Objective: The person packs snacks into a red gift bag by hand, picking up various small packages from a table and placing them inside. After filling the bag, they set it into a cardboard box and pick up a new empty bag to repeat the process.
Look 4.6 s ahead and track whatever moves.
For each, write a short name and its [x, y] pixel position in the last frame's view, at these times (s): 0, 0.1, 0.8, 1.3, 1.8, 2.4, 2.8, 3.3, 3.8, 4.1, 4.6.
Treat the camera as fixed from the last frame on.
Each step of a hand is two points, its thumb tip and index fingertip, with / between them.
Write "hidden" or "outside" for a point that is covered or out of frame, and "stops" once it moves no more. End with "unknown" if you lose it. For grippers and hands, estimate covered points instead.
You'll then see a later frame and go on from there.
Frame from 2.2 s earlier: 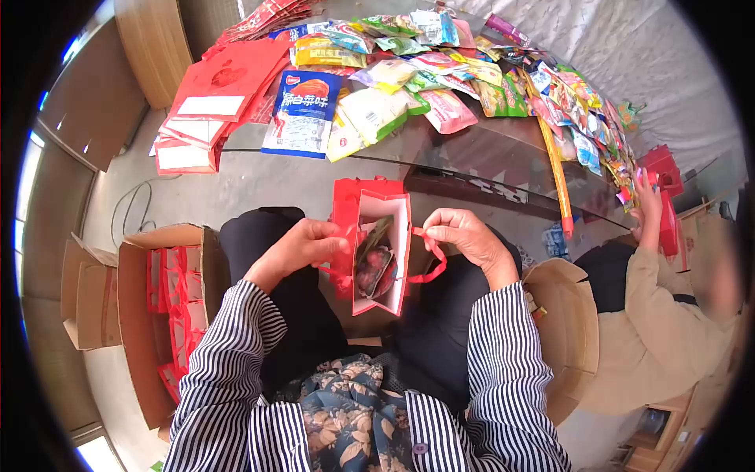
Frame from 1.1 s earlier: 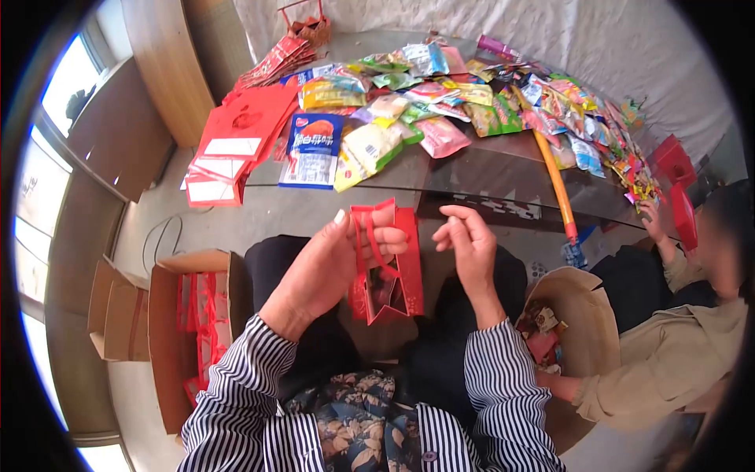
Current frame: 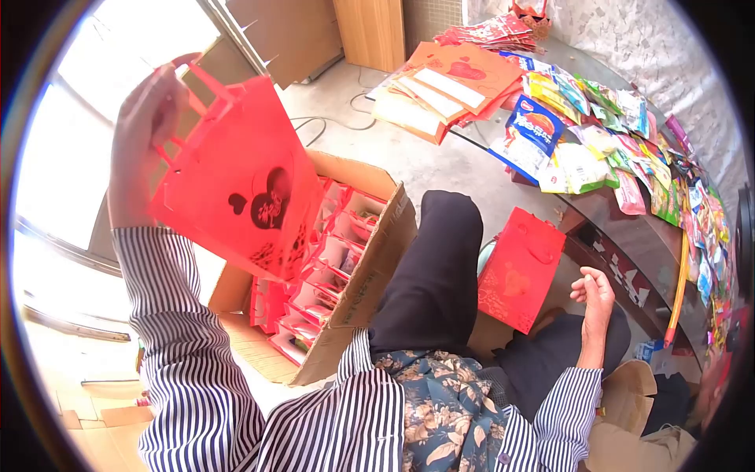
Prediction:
red gift bag with heart print: [242, 183] [243, 200] [270, 249] [267, 252] [253, 244] [270, 223] [269, 226] [269, 227] [269, 243] [280, 240] [286, 243]
left hand: [167, 68]/[193, 59] [179, 105]/[198, 101] [251, 202]/[253, 200] [247, 245]/[239, 229] [238, 227]/[233, 227] [254, 206]/[253, 206] [253, 211]/[250, 213] [243, 215]/[244, 211] [248, 238]/[247, 238] [264, 230]/[263, 232] [268, 240]/[268, 242]
right hand: [588, 275]/[582, 270] [587, 274]/[581, 269] [581, 272]/[575, 269] [580, 271]/[574, 267] [577, 269]/[571, 266] [576, 271]/[570, 268] [569, 268]/[564, 266] [565, 268]/[559, 265] [564, 271]/[559, 269] [566, 275]/[561, 273] [556, 271]/[549, 269]

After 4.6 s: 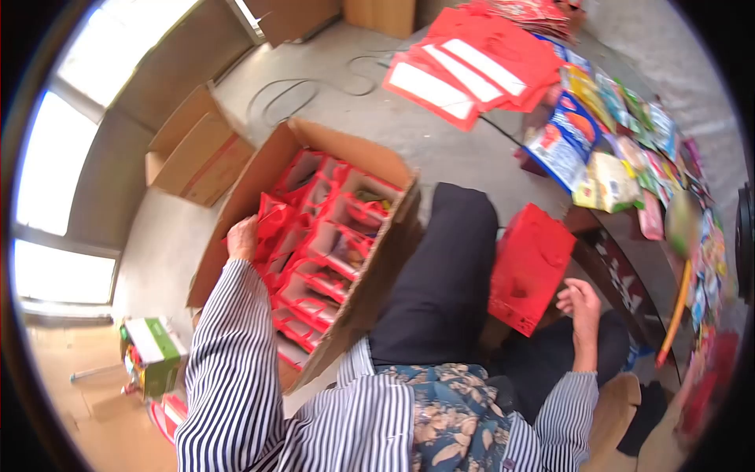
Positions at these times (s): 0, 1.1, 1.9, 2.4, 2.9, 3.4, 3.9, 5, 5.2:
left hand: [254, 223]/[253, 225] [476, 238]/[492, 132] [532, 260]/[547, 243] [543, 265]/[554, 247] [568, 288]/[595, 245] [605, 279]/[613, 217] [559, 292]/[567, 273] [583, 219]/[582, 220] [566, 192]/[565, 191]
right hand: [572, 286]/[565, 281] [603, 314]/[643, 266] [582, 311]/[589, 295] [578, 308]/[586, 291] [587, 295]/[614, 256] [600, 283]/[622, 246] [564, 300]/[571, 278] [589, 302]/[592, 290] [593, 298]/[598, 288]

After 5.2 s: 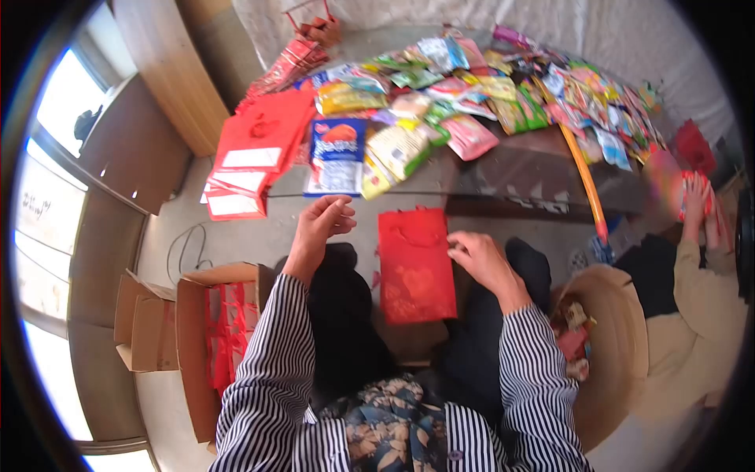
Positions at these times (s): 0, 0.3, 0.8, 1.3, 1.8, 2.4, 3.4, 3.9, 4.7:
red gift bag with heart print: [416, 265] [417, 268] [416, 267] [420, 270] [423, 265] [416, 269] [429, 279] [454, 280] [424, 285]
left hand: [339, 203]/[348, 199] [385, 235]/[381, 232] [397, 257]/[386, 253] [387, 249]/[381, 244] [364, 243]/[386, 255] [363, 257]/[367, 252] [424, 321]/[422, 291] [384, 272]/[371, 241] [408, 288]/[401, 252]
right hand: [451, 253]/[452, 240] [440, 242]/[441, 226] [432, 266]/[439, 253] [443, 256]/[457, 243] [459, 259]/[457, 247] [472, 263]/[465, 248] [425, 284]/[420, 269] [415, 288]/[410, 272] [412, 287]/[407, 270]

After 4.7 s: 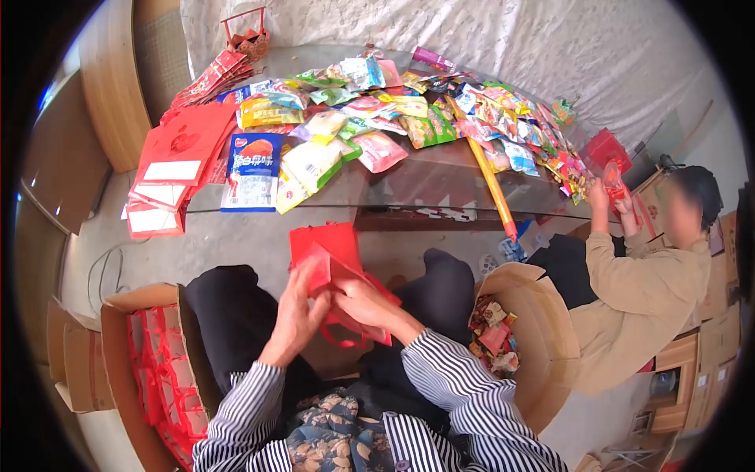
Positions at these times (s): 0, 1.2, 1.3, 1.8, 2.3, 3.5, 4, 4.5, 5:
red gift bag with heart print: [342, 295] [326, 277] [326, 270] [315, 267] [313, 265] [318, 266] [321, 269] [317, 263] [326, 263]
white and green snack packet: [314, 164] [314, 164] [314, 164] [314, 164] [308, 146] [317, 269] [320, 274] [318, 270] [325, 270]
left hand: [328, 297]/[318, 261] [337, 327]/[325, 297] [334, 324]/[319, 294] [325, 303]/[316, 298] [325, 299]/[316, 295] [327, 301]/[315, 299] [330, 309]/[314, 311] [324, 302]/[317, 298] [327, 301]/[320, 297]
right hand: [331, 296]/[324, 280] [357, 277]/[361, 273] [354, 273]/[356, 261] [330, 196]/[319, 163] [327, 150]/[327, 144] [340, 245]/[345, 228] [318, 224]/[322, 216] [336, 191]/[338, 191] [412, 198]/[403, 212]

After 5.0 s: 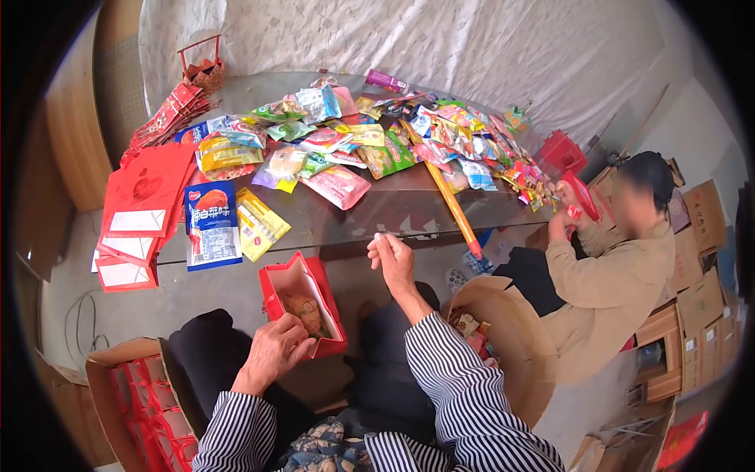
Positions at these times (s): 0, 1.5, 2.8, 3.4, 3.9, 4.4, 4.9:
left hand: [310, 343]/[303, 340] [295, 305]/[287, 303] [297, 301]/[292, 295] [292, 307]/[285, 304] [303, 310]/[297, 305] [286, 306]/[281, 300] [278, 302]/[273, 299]
right hand: [379, 234]/[371, 248] [345, 153]/[345, 151] [298, 169]/[299, 149] [342, 205]/[348, 190] [364, 241]/[365, 226] [361, 246]/[362, 231] [350, 247]/[347, 237]

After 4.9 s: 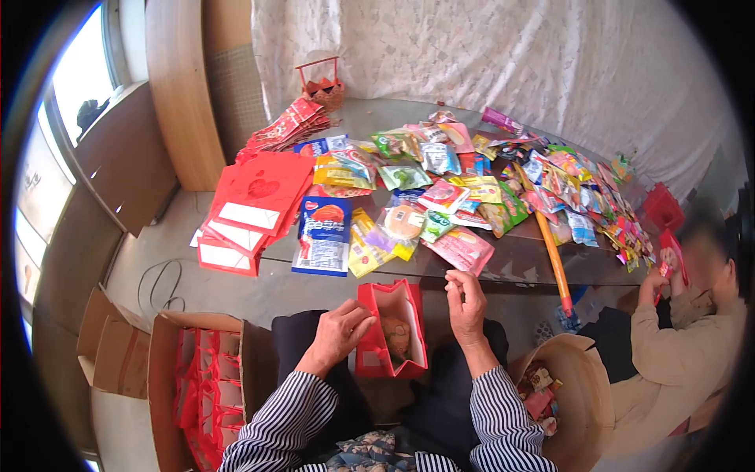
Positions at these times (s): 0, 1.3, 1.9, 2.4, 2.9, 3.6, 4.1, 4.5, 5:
blue snack packet: [322, 236] [336, 244] [385, 322] [403, 322] [396, 317] [420, 312] [420, 311] [414, 313] [397, 332]
left hand: [372, 319]/[368, 316] [307, 262]/[310, 254] [373, 301]/[372, 305] [401, 298]/[396, 305] [386, 291]/[382, 302] [401, 312]/[398, 308] [412, 337]/[408, 326] [394, 356]/[388, 344] [386, 351]/[379, 344]
right hand: [452, 283]/[451, 273] [459, 287]/[458, 282] [458, 289]/[457, 284] [430, 306]/[433, 295] [418, 324]/[427, 294] [426, 315]/[430, 303] [425, 314]/[430, 306] [418, 316]/[424, 303] [407, 335]/[413, 330]

